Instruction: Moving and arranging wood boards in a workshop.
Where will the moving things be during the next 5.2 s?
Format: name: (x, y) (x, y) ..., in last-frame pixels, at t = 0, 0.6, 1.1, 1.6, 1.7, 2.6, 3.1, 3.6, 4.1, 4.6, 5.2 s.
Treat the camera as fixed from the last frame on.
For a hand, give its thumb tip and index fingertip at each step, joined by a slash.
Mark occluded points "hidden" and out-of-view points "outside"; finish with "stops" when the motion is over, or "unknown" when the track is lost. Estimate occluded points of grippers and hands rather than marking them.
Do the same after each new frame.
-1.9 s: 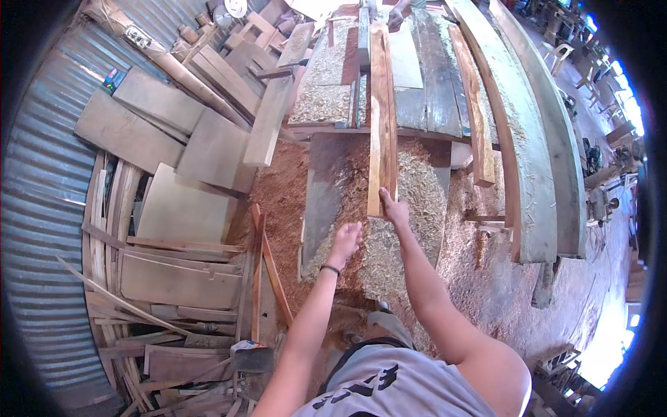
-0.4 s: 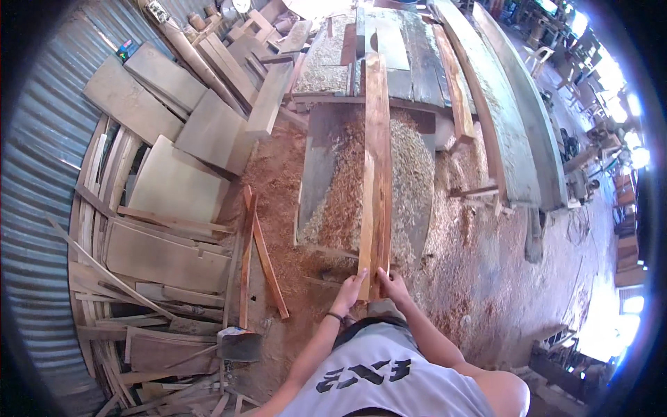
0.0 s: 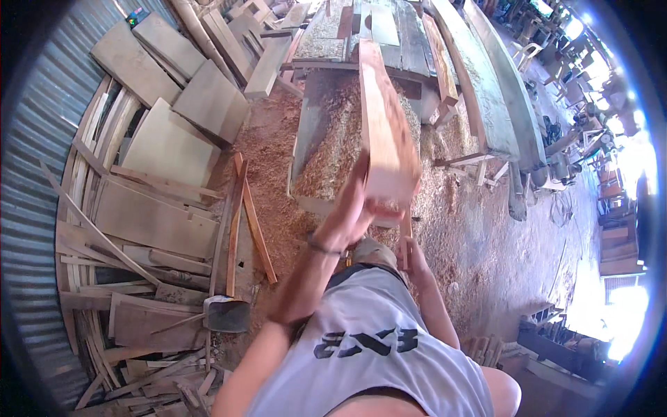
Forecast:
pale squared wooden beam: (384, 120) (374, 129) (340, 134) (360, 93) (376, 77) (402, 35) (402, 35) (402, 35) hidden hidden hidden
thin reddish wood strip: (406, 221) (404, 146) (413, 156) (417, 140) (420, 136) (427, 135) (342, 181) (270, 212) (195, 248) (268, 223) (268, 223)
left hand: (360, 149)/(393, 158) (366, 170)/(399, 174) (308, 231)/(290, 218) (328, 171)/(313, 154) (353, 136)/(339, 122) (293, 289)/(294, 297) (318, 300)/(319, 298) (306, 336)/(309, 336) (319, 316)/(324, 317) (325, 331)/(331, 333) (322, 320)/(325, 320)
right hand: (407, 235)/(399, 244) (413, 246)/(408, 241) (410, 260)/(401, 256) (394, 235)/(394, 235) (397, 229)/(396, 229) (413, 210)/(412, 219) (302, 224)/(296, 231) (120, 307)/(89, 303) (131, 111)/(118, 117) (127, 314)/(132, 322) (320, 232)/(316, 226)

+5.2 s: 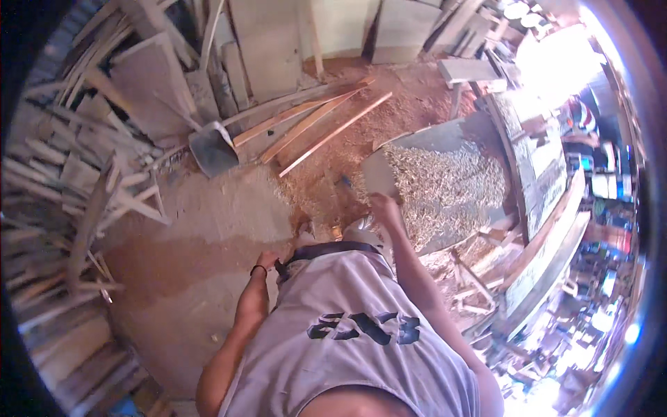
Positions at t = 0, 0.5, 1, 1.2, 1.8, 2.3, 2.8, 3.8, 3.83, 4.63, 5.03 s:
left hand: (277, 253)/(278, 255) (284, 211)/(283, 214) (310, 242)/(306, 246) (294, 239)/(291, 243) (274, 271)/(270, 269) (359, 268)/(356, 268) (381, 295)/(378, 293) (311, 242)/(308, 241) (315, 242)/(312, 241) (332, 292)/(330, 286) (317, 305)/(317, 301)
right hand: (371, 200)/(372, 193) (373, 300)/(372, 303) (367, 298)/(367, 296) (370, 298)/(370, 295) (378, 317)/(374, 318) (374, 336)/(371, 335) (371, 339)/(368, 338) (320, 341)/(316, 340) (320, 342)/(316, 341) (303, 352)/(299, 350) (315, 353)/(314, 352)

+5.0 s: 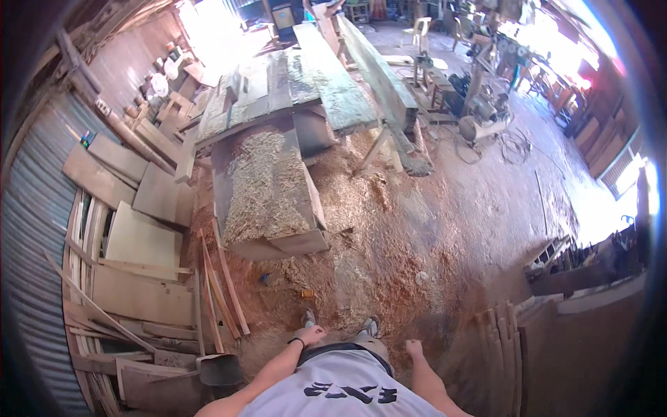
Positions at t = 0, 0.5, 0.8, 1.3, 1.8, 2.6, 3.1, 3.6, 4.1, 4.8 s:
left hand: (324, 331)/(324, 328) (301, 318)/(302, 319) (274, 325)/(275, 327) (258, 353)/(260, 355) (263, 337)/(266, 337) (243, 303)/(245, 307) (247, 300)/(249, 301) (247, 321)/(251, 323) (251, 307)/(253, 310) (254, 284)/(255, 285)
right hand: (407, 340)/(407, 340) (377, 315)/(378, 319) (356, 317)/(359, 319) (328, 304)/(335, 304) (302, 287)/(306, 286) (301, 242)/(306, 246) (305, 251)/(309, 254) (308, 257)/(313, 260) (304, 241)/(308, 243) (286, 212)/(289, 216)

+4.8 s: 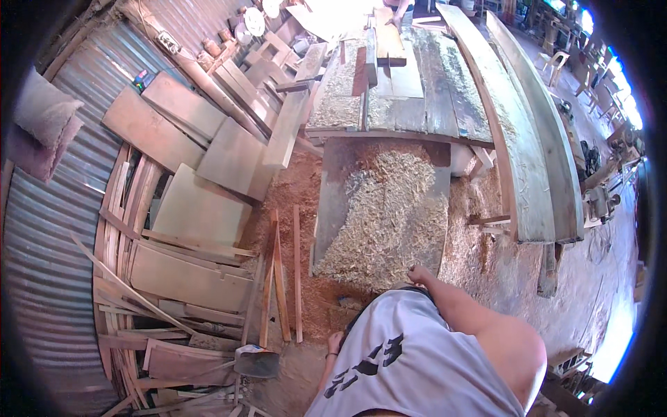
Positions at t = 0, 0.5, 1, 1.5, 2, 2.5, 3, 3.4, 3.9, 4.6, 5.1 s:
narrow yellowish wooden board: (382, 42) (382, 42) (382, 42) (382, 42) (382, 42) (382, 42) (382, 42) (382, 42) (382, 42) (372, 58) (371, 55)
wide yellowish wooden board: (395, 42) (395, 42) (395, 42) (395, 42) (395, 42) (395, 42) (395, 42) (395, 42) (395, 42) (388, 66) (392, 76)
left hand: (344, 329)/(344, 329) (346, 333)/(348, 334) (346, 321)/(347, 322) (346, 326)/(346, 327) (343, 330)/(345, 331) (346, 327)/(347, 327) (344, 336)/(346, 337) (340, 330)/(341, 332) (337, 308)/(337, 309) (341, 300)/(342, 300) (375, 194)/(374, 198)
right hand: (411, 271)/(411, 273) (411, 270)/(412, 275) (413, 271)/(413, 275) (411, 273)/(413, 275) (409, 278)/(410, 280) (413, 280)/(414, 280) (418, 256)/(420, 259) (414, 227)/(416, 230) (425, 145)/(427, 153) (410, 133)/(420, 134) (412, 152)/(420, 152)

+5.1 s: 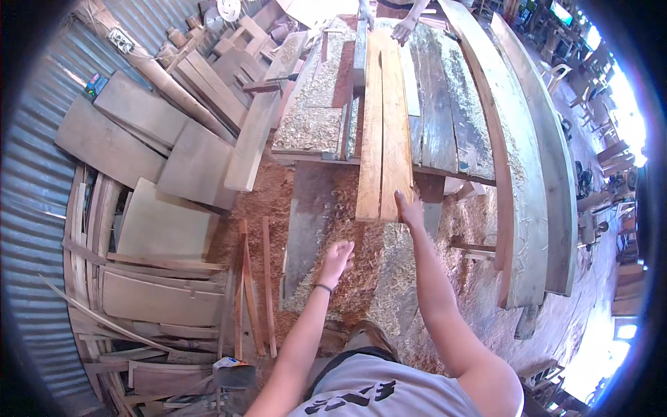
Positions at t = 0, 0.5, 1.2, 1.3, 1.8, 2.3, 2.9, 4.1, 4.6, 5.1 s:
narrow yellowish wooden board: (372, 125) (378, 142) (423, 196) (438, 205) (409, 257) (336, 269) (352, 289) (487, 270) (603, 297) (535, 411)
wide yellowish wooden board: (395, 125) (398, 137) (392, 166) (401, 169) (390, 208) (401, 187) (412, 34) stops
left hand: (349, 243)/(348, 242) (361, 219)/(360, 220) (347, 257)/(350, 256) (348, 261)/(351, 260) (335, 316)/(339, 312) (297, 353)/(302, 350) (295, 348)/(301, 346) (382, 331)/(384, 325) (284, 337)/(285, 338) (295, 352)/(294, 351)
right hand: (398, 189)/(407, 186) (397, 213)/(409, 207) (387, 249)/(399, 245) (389, 253)/(401, 246) (379, 295)/(394, 285) (397, 281)/(408, 275) (352, 248)/(347, 255) (425, 305)/(403, 303) (479, 243)/(475, 237) (386, 378)/(388, 378)

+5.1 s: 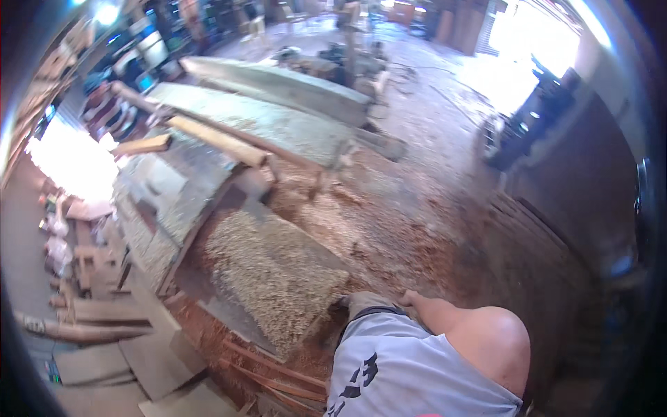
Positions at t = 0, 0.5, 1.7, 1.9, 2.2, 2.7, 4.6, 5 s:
left hand: (333, 367)/(333, 367) (325, 351)/(326, 352) (374, 291)/(376, 295) (351, 327)/(355, 329) (368, 370)/(372, 371) (383, 370)/(385, 370) (355, 362)/(358, 361) (356, 356)/(359, 356)
right hand: (397, 296)/(401, 294) (433, 320)/(435, 319) (414, 258)/(413, 258) (405, 264)/(404, 263) (396, 278)/(394, 276) (379, 290)/(380, 286) (366, 281)/(368, 279) (373, 280)/(374, 278)

